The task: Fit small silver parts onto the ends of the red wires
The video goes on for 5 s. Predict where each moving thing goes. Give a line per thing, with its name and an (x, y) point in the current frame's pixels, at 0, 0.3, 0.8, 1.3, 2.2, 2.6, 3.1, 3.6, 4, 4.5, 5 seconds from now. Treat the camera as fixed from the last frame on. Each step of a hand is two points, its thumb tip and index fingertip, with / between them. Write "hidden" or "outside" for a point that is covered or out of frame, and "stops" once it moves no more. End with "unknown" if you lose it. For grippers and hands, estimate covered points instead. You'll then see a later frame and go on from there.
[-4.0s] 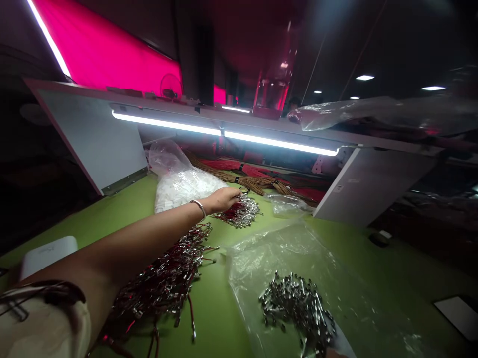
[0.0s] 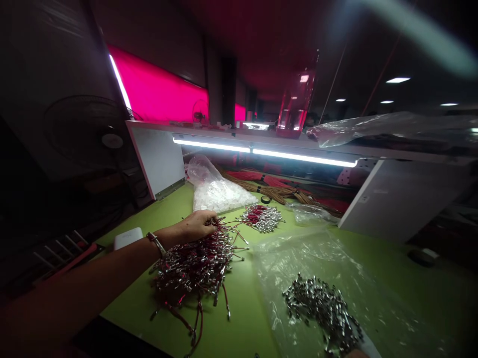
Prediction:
bunch of red wires with metal ends: (211, 222) (215, 220) hidden hidden outside outside outside outside outside outside outside

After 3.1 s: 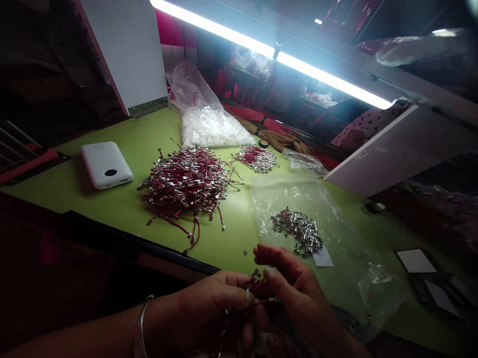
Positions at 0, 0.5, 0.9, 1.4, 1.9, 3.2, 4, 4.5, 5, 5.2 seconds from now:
bunch of red wires with metal ends: (250, 291) (245, 299) (247, 300) (243, 280) (236, 269) (241, 269) (242, 272) stops
left hand: (264, 302)/(273, 307) (263, 281)/(264, 295) (269, 275)/(277, 290) (263, 278)/(259, 285) (255, 259)/(245, 271) (260, 279)/(247, 280) (262, 279)/(248, 293) (262, 286)/(249, 287) (258, 282)/(246, 298) (257, 286)/(247, 295)
right hand: (264, 272)/(257, 252) (258, 277)/(257, 283) (264, 286)/(261, 294) (266, 345)/(250, 348) (307, 309)/(300, 317) (261, 292)/(266, 299) (254, 287)/(254, 303) (255, 291)/(259, 309) (265, 288)/(269, 304) (268, 292)/(273, 309)

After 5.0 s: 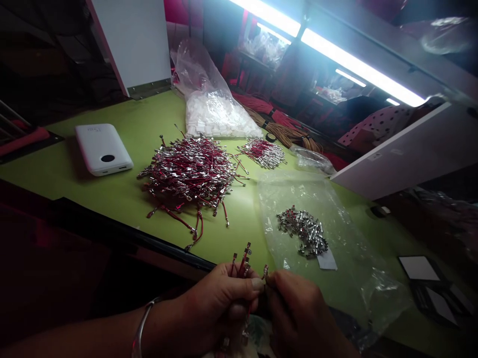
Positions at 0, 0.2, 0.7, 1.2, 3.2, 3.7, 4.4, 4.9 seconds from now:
bunch of red wires with metal ends: (243, 272) (243, 273) (245, 272) (245, 269) hidden hidden (248, 238) (249, 246)
small silver fuse: hidden hidden hidden hidden hidden hidden (291, 232) (270, 253)
left hand: (266, 287)/(253, 302) (266, 291)/(254, 300) (272, 286)/(256, 290) (267, 279)/(252, 293) unknown
right hand: (270, 290)/(274, 307) (274, 295)/(279, 314) (260, 291)/(263, 311) (257, 299)/(260, 318) (261, 277)/(262, 234) (294, 227)/(287, 214) (294, 232)/(291, 243) (285, 257)/(276, 268)

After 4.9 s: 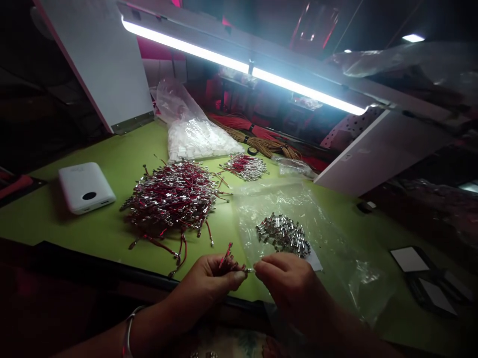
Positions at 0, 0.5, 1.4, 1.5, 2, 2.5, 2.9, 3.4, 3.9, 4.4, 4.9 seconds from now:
bunch of red wires with metal ends: (229, 266) (230, 278) (229, 266) (229, 268) (227, 273) (225, 272) (229, 273) (228, 274) (230, 277) (228, 278) (230, 272)
small silver fuse: (251, 270) (248, 286) (254, 275) (253, 281) (253, 288) hidden hidden hidden hidden hidden hidden
small silver fuse: hidden hidden (254, 262) (249, 273) (247, 277) (246, 282) (248, 274) hidden hidden hidden hidden
small silver fuse: hidden hidden hidden hidden hidden hidden hidden (247, 270) (244, 280) (243, 286) (247, 271)
left hand: (251, 273)/(239, 284) (252, 289)/(237, 301) (250, 274)/(241, 286) (250, 277)/(239, 289) (247, 285)/(238, 297) (245, 276)/(238, 286) (237, 277)/(230, 284) (245, 279)/(238, 291) (245, 283)/(242, 295) (243, 285)/(238, 294) (241, 269)/(237, 284)
right hand: (264, 272)/(259, 285) (259, 294)/(263, 310) (256, 253)/(259, 259) (249, 263)/(254, 268) (248, 269)/(253, 277) (249, 275)/(248, 279) (272, 235)/(264, 238) (246, 259)/(248, 264) (244, 270)/(245, 276) (245, 284)/(243, 291) (265, 234)/(257, 236)

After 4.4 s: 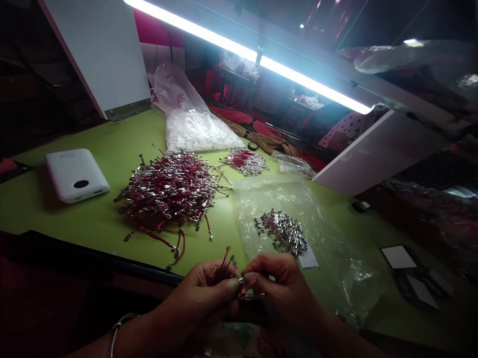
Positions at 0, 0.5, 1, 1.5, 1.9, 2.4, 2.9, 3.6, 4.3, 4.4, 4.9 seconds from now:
bunch of red wires with metal ends: (228, 272) (230, 266) (231, 272) (232, 277) (233, 283) (234, 273) (234, 280) (233, 292) (235, 281) (236, 284) (239, 295)
small silver fuse: (243, 280) (248, 266) hidden hidden hidden hidden hidden hidden hidden hidden hidden
small silver fuse: hidden hidden (246, 259) (241, 269) (240, 279) (245, 270) hidden hidden hidden hidden hidden
small silver fuse: hidden hidden hidden hidden hidden hidden (263, 234) (242, 287) (244, 268) (244, 271) hidden
small silver fuse: hidden hidden hidden hidden hidden hidden hidden hidden hidden (255, 249) (240, 276)
left hand: (244, 279)/(238, 288) (242, 264)/(237, 278) (247, 271)/(244, 294) (249, 280)/(236, 311) (248, 284)/(236, 312) (240, 263)/(234, 281) (244, 272)/(232, 293) (246, 288)/(228, 317) (239, 270)/(235, 297) (241, 272)/(235, 300) (244, 283)/(230, 313)
right hand: (245, 278)/(243, 285) (264, 230)/(255, 231) (247, 253)/(251, 250) (243, 263)/(249, 269) (242, 280)/(245, 286) (275, 231)/(266, 235) (270, 232)/(265, 234) (246, 284)/(247, 292) (264, 235)/(261, 243) (256, 240)/(251, 242) (242, 266)/(247, 271)

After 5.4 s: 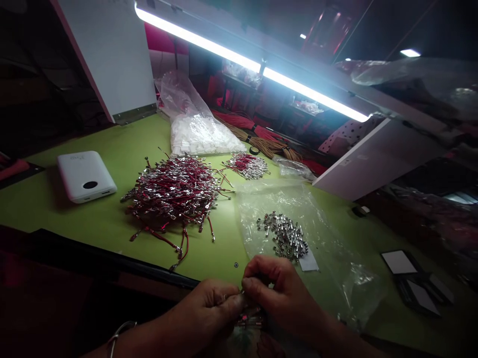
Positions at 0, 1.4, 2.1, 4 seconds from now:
bunch of red wires with metal ends: (245, 308) (245, 307) (248, 202) hidden
left hand: (252, 295)/(236, 322) (248, 292)/(235, 325) (243, 207)/(235, 215) (203, 184)/(208, 180)
right hand: (246, 282)/(248, 290) (238, 282)/(238, 290) (261, 256)/(259, 258) unknown

